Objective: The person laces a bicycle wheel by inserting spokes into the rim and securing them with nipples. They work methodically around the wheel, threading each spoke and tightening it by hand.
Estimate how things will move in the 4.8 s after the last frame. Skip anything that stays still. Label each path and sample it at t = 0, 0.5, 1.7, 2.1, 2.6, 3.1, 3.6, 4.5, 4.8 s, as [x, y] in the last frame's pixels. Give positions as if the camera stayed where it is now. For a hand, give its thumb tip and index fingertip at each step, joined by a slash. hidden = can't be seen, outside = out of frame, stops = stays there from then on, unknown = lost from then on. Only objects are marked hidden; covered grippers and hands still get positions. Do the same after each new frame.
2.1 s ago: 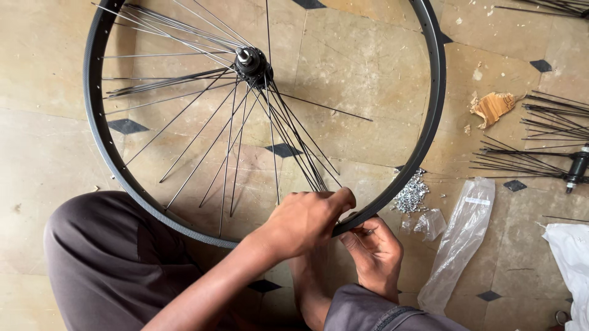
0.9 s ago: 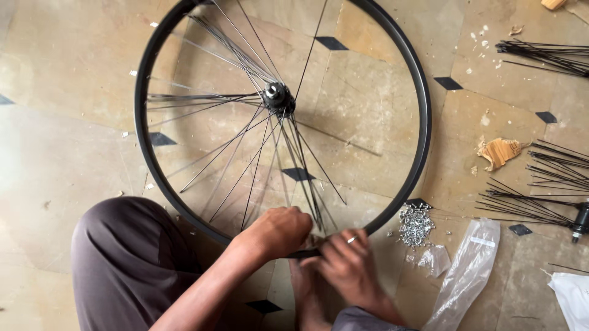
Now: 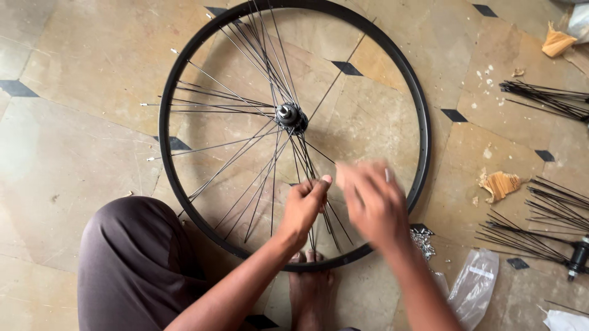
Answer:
black bicycle wheel with hub and spokes: [291, 118] [296, 122] [283, 143] [286, 146] [293, 128] [301, 120] [302, 121] [299, 120] [297, 120]
small silver spoke nipple: hidden hidden hidden [402, 239] [396, 269] [353, 279] hidden hidden hidden
left hand: [328, 178]/[323, 200] [326, 184]/[320, 208] [302, 235]/[292, 228] [292, 254]/[300, 247] [327, 260]/[332, 263] [344, 251]/[352, 246] [341, 257]/[352, 244] [343, 261]/[351, 240] [339, 248]/[351, 241]
right hand: [347, 181]/[342, 166] [312, 84]/[305, 92] [399, 233]/[403, 220] [400, 237]/[407, 231] [400, 272]/[394, 266] [353, 282]/[358, 276] [354, 276]/[382, 266] [355, 268]/[364, 267] [371, 269]/[375, 264]

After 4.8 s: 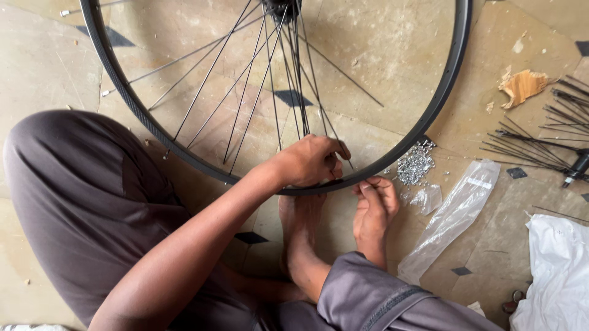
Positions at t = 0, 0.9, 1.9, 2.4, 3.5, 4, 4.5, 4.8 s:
black bicycle wheel with hub and spokes: [281, 7] [280, 6] outside outside outside outside outside outside
left hand: [332, 165]/[345, 157] [332, 165]/[343, 154] [338, 167]/[343, 157] [338, 171]/[347, 171] [339, 171]/[344, 169] [341, 173]/[344, 171] stops
right hand: [364, 184]/[369, 179] [369, 176]/[371, 173] [337, 187]/[380, 174] [348, 195]/[358, 193] [341, 193]/[348, 185] [342, 194]/[347, 186] [342, 196]/[347, 191] [341, 197]/[348, 192]

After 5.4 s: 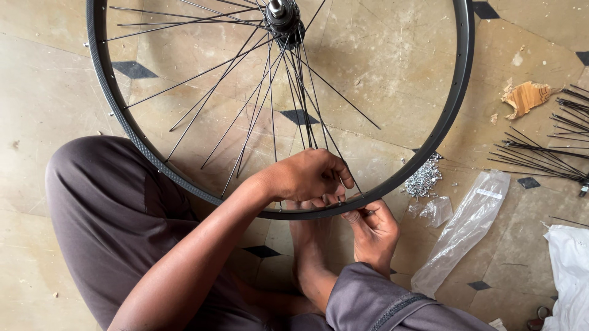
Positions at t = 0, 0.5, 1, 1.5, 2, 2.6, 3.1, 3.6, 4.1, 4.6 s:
black bicycle wheel with hub and spokes: [284, 21] [285, 19] [284, 22] [283, 18] [283, 18] [281, 21] [279, 24] [279, 21] [260, 14] [243, 12]
left hand: [336, 189]/[348, 187] [335, 197]/[349, 187] [343, 193]/[354, 177] [347, 190]/[350, 177] [345, 190]/[345, 175] [342, 203]/[347, 190] [347, 200]/[348, 181] [342, 187]/[341, 176] [313, 177]/[310, 173] [328, 141]/[331, 153]
right hand: [347, 208]/[353, 204] [348, 209]/[357, 205] [343, 206]/[350, 199] [346, 212]/[352, 204] [350, 212]/[355, 205] [346, 210]/[351, 205] [342, 208]/[345, 202] [343, 207]/[346, 200] [313, 198]/[316, 189] [339, 189]/[339, 183]

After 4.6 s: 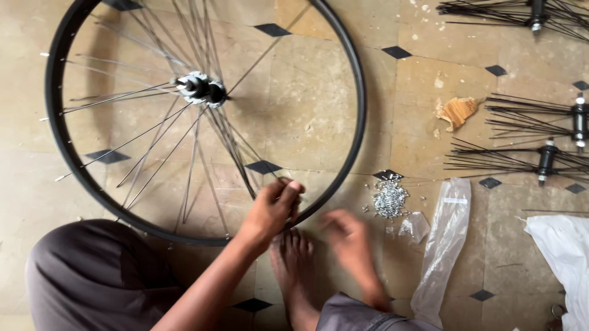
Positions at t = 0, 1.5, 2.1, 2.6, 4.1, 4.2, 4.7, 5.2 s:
black bicycle wheel with hub and spokes: [202, 90] [217, 83] [225, 82] [231, 85] [222, 88] [220, 88] [210, 91] [210, 91]
left hand: [299, 182]/[306, 192] [327, 201]/[323, 216] [340, 209]/[329, 217] [338, 199]/[336, 216] [333, 217]/[320, 218] [328, 219]/[321, 208] [312, 222]/[334, 186] [321, 219]/[328, 192]
right hand: [322, 225]/[321, 219] [344, 236]/[347, 228] [354, 230]/[390, 204] [353, 228]/[389, 200] [347, 227]/[354, 220] [345, 228]/[350, 223] [333, 225]/[347, 220] [333, 230]/[339, 220]

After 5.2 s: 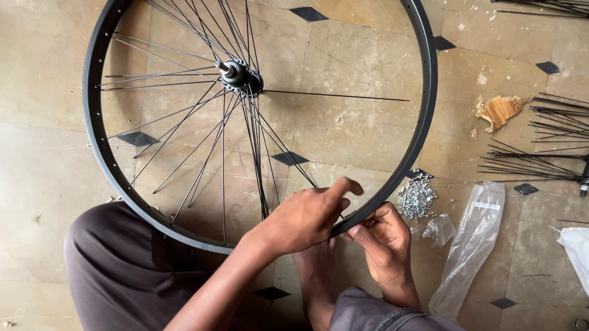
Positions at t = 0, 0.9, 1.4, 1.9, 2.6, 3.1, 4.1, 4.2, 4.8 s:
black bicycle wheel with hub and spokes: [240, 77] [239, 77] [239, 78] [240, 77] [251, 86] stops
left hand: [345, 216]/[355, 189] [343, 218]/[349, 193] [353, 214]/[361, 194] [340, 215]/[351, 196] [313, 205]/[312, 196] [255, 142]/[238, 132] [261, 132]/[265, 135] [263, 132]/[268, 134] [262, 126]/[249, 120]
right hand: [355, 226]/[362, 217] [351, 235]/[355, 224] [351, 232]/[354, 221] [351, 228]/[362, 214] [344, 229]/[342, 212] [279, 243]/[283, 228] [278, 201]/[285, 185] [271, 198]/[277, 182] [312, 172]/[310, 164]

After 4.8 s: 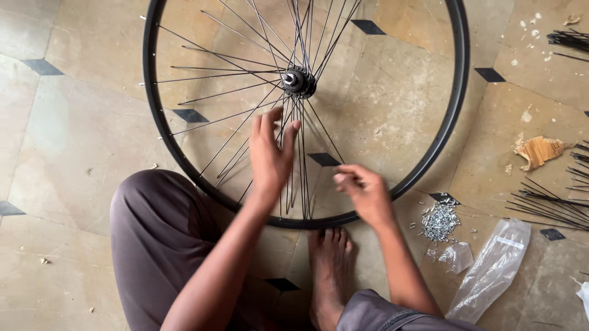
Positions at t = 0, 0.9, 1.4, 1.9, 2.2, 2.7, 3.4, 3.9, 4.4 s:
small silver spoke nipple: hidden hidden hidden hidden hidden [430, 233] [360, 235] stops
left hand: [301, 124]/[290, 116] [336, 141]/[335, 145] [353, 160]/[368, 158] [348, 156]/[361, 159] [353, 197]/[336, 197] [340, 214]/[324, 217] [343, 213]/[351, 211] [352, 211]/[359, 209] [353, 215]/[359, 209]
right hand: [338, 177]/[336, 169] [347, 70]/[320, 58] [360, 110]/[354, 99] [339, 117]/[338, 112] [426, 125]/[428, 110] [427, 238]/[432, 228] [360, 240]/[363, 238] [366, 235]/[369, 229] [365, 237]/[370, 228]

